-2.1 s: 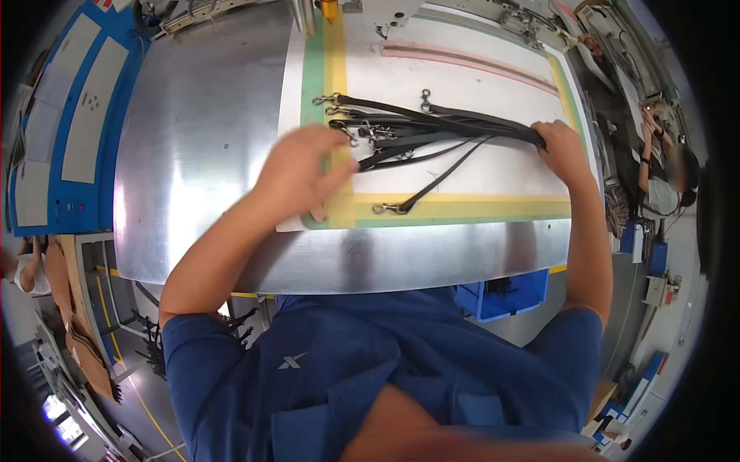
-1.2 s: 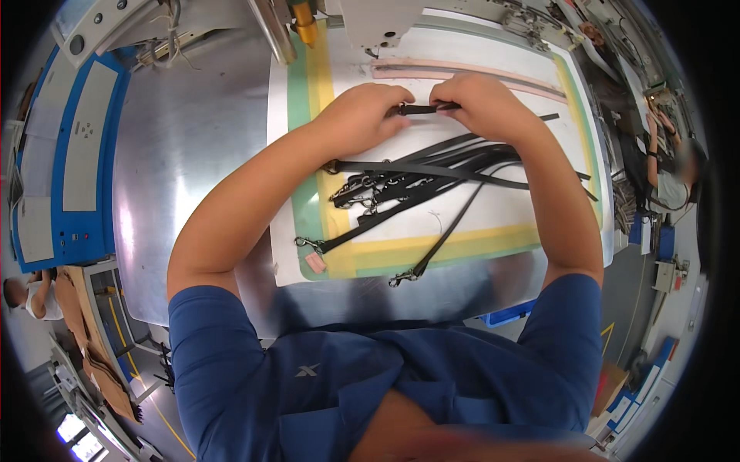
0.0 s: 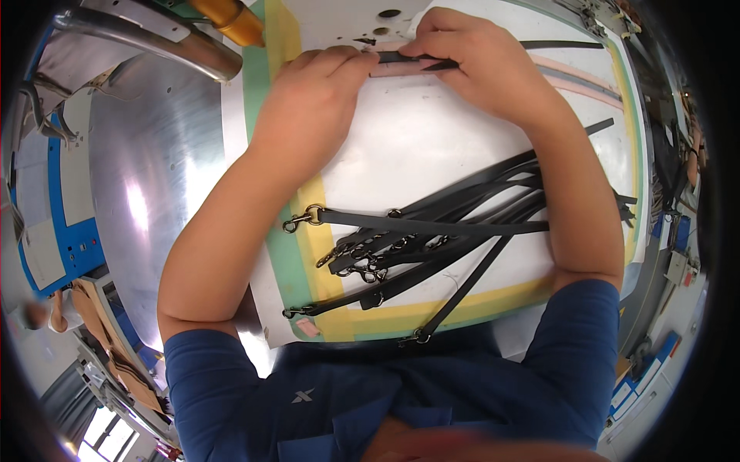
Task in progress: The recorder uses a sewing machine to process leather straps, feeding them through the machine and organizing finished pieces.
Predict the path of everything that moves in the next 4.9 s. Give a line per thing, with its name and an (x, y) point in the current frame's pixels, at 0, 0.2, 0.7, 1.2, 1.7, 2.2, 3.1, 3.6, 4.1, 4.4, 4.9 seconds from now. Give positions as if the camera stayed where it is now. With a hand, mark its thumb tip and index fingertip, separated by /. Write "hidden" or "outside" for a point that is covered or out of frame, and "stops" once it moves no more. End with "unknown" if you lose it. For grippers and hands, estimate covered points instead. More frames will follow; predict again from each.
black leather strap with metal clasp: (523, 45) (523, 46) (529, 55) (528, 57) (534, 63) (430, 53) (505, 53) (514, 61) (516, 65) stops
small black thread snips: (443, 66) (439, 64) (429, 74) (432, 74) (435, 73) hidden hidden hidden hidden (446, 85) (438, 84)
left hand: (354, 83)/(372, 60) (336, 82)/(364, 55) (330, 80)/(362, 52) (325, 81)/(368, 54) (332, 85)/(372, 52) (340, 80)/(378, 52) (309, 77)/(357, 47) (325, 81)/(370, 49) (352, 88)/(365, 57) (368, 100)/(369, 70) (360, 100)/(354, 62)
right hand: (438, 58)/(411, 52) (434, 63)/(408, 53) (438, 56)/(406, 53) (437, 56)/(407, 55) (442, 53)/(412, 53) (420, 46)/(440, 27) (610, 92)/(625, 88) (618, 108)/(618, 100) (486, 68)/(465, 51) (457, 85)/(435, 60) (454, 78)/(433, 53)

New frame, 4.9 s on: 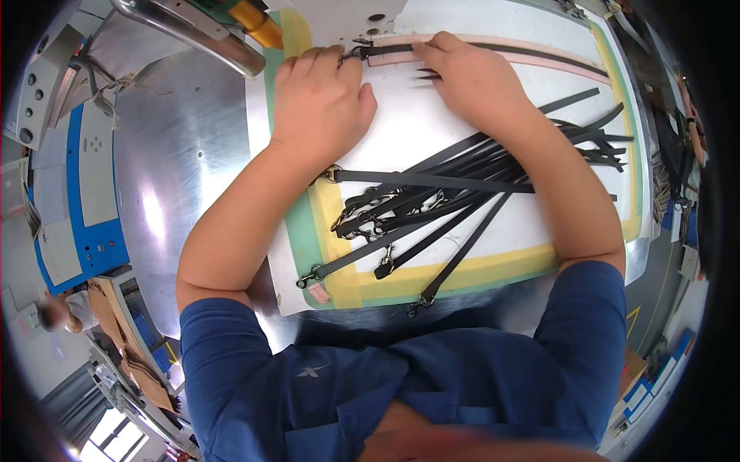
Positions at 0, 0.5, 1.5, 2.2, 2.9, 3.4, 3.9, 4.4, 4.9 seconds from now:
black leather strap with metal clasp: (499, 47) (500, 48) (497, 48) (496, 47) (510, 51) (523, 47) (490, 40) (471, 34) (468, 31)
small black thread snips: (431, 74) (429, 76) (421, 78) (418, 76) (427, 65) (470, 55) (492, 54) (513, 55) (507, 53)
right hand: (444, 67)/(425, 48) (445, 69)/(426, 48) (436, 71)/(414, 50) (435, 69)/(411, 46) (445, 64)/(418, 43) (488, 60)/(459, 40) (492, 60)/(462, 39) (531, 63)/(503, 40) (524, 60)/(498, 38)

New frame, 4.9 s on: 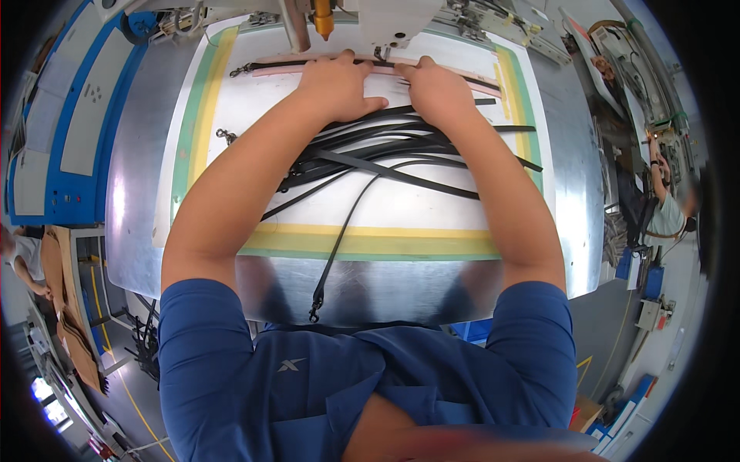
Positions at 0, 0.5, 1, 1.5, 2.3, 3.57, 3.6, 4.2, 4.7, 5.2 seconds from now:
black leather strap with metal clasp: (370, 62) (374, 61) (345, 57) (343, 57) (345, 56) (336, 52) (334, 52) (348, 53) (344, 52) (358, 53)
small black thread snips: (406, 81) (424, 82) (441, 83) hidden hidden hidden hidden hidden hidden hidden
left hand: (380, 104)/(363, 68) (382, 98)/(363, 67) (416, 101)/(394, 67) (424, 99)/(404, 70) (444, 105)/(423, 70) (271, 80)/(271, 56) (272, 80)/(271, 56) (266, 67)/(258, 59) (268, 64)/(256, 56) (285, 67)/(278, 56)
right hand: (420, 85)/(401, 69) (464, 89)/(449, 76) (455, 85)/(437, 72) (475, 91)/(460, 79) (462, 94)/(450, 80) (456, 81)/(455, 62) (457, 80)/(455, 62) (470, 74)/(468, 59) (468, 83)/(465, 71) (481, 81)/(480, 73)

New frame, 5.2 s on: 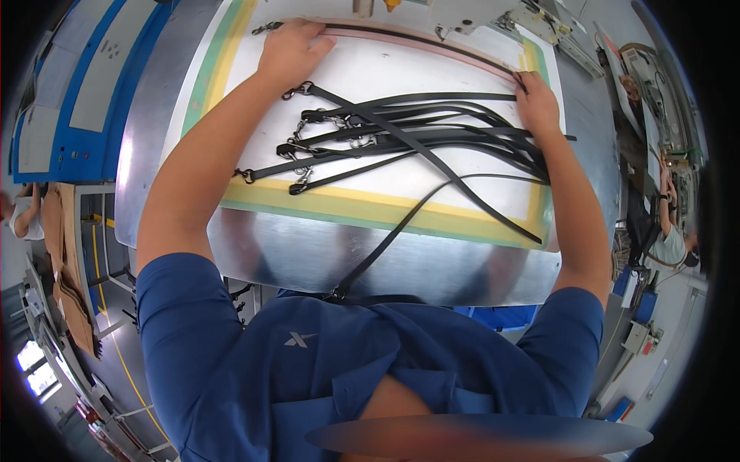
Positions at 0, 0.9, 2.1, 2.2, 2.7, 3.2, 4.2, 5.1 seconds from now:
black leather strap with metal clasp: (405, 36) (430, 52) (436, 51) (443, 53) stops
bunch of black leather straps with clasps: (410, 131) (450, 138) (438, 141) stops
small black thread snips: hidden (440, 79) (403, 59) (404, 61) (395, 61) stops
left hand: (329, 39)/(321, 27) (349, 60)/(354, 52) (336, 55)/(332, 40) (332, 54)/(329, 41) (347, 71)/(348, 36) (351, 71)/(348, 38) (357, 71)/(351, 41) (361, 69)/(351, 38)
right hand: (520, 84)/(520, 75) (431, 119)/(451, 98) (384, 55)/(391, 55) (388, 57)/(394, 55) (387, 60)/(393, 56) (384, 64)/(384, 51) (391, 64)/(381, 47) (391, 62)/(381, 45)

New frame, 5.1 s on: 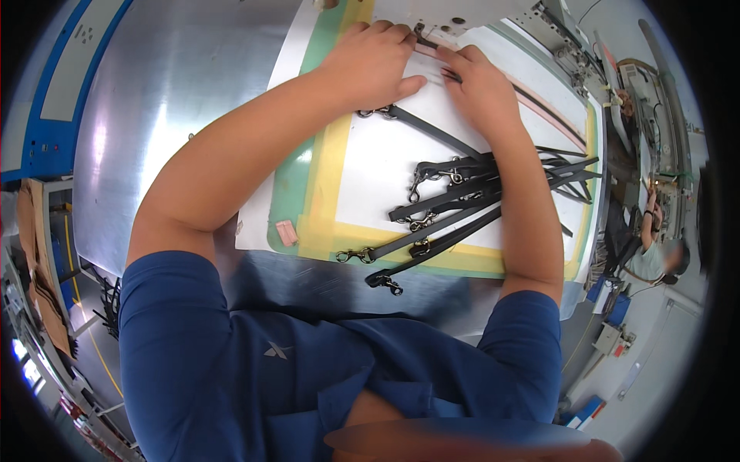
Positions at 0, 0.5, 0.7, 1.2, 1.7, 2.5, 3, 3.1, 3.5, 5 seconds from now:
black leather strap with metal clasp: (517, 90) (517, 89) (518, 89) (521, 92) (521, 94) (505, 85) (508, 86) (501, 84) (503, 84) (486, 73)
small black thread snips: (452, 75) (449, 74) (449, 73) (436, 72) (465, 86) (506, 108) (500, 106) (503, 104) hidden hidden
left hand: (417, 78)/(408, 36) (418, 77)/(408, 37) (417, 77)/(409, 37) (405, 75)/(400, 34) (415, 79)/(414, 43) (444, 92)/(430, 54) (490, 115)/(474, 75) (490, 116)/(475, 76) (502, 123)/(484, 79) (528, 135)/(518, 97)
right hand: (450, 77)/(441, 53) (447, 77)/(441, 52) (447, 77)/(443, 52) (443, 79)/(434, 54) (473, 93)/(465, 69) (508, 112)/(506, 93) (506, 110)/(502, 92) (511, 111)/(503, 93) (536, 128)/(529, 108) (559, 137)/(550, 127)

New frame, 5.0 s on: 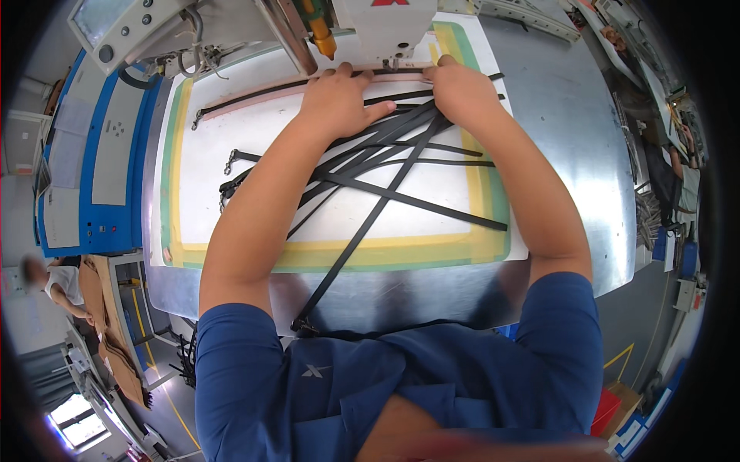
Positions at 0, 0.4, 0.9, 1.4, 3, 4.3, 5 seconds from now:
black leather strap with metal clasp: (303, 82) (301, 81) (307, 79) (291, 85) (264, 159) hidden (627, 324)
bunch of black leather straps with clasps: (353, 156) (353, 156) (353, 156) (353, 156) (353, 156) (355, 134) (337, 127)
small black thread snips: hidden hidden (420, 89) (414, 92) (372, 77) hidden hidden
left hand: (388, 106)/(366, 76) (388, 106)/(368, 75) (322, 109)/(314, 87) (186, 105)/(180, 116) (168, 226)/(181, 233) (284, 241)/(314, 220) (282, 167)/(290, 123)
right hand: (444, 84)/(434, 81) (434, 85)/(422, 76) (429, 92)/(419, 82) (423, 97)/(415, 82) (385, 89)/(382, 82) unknown

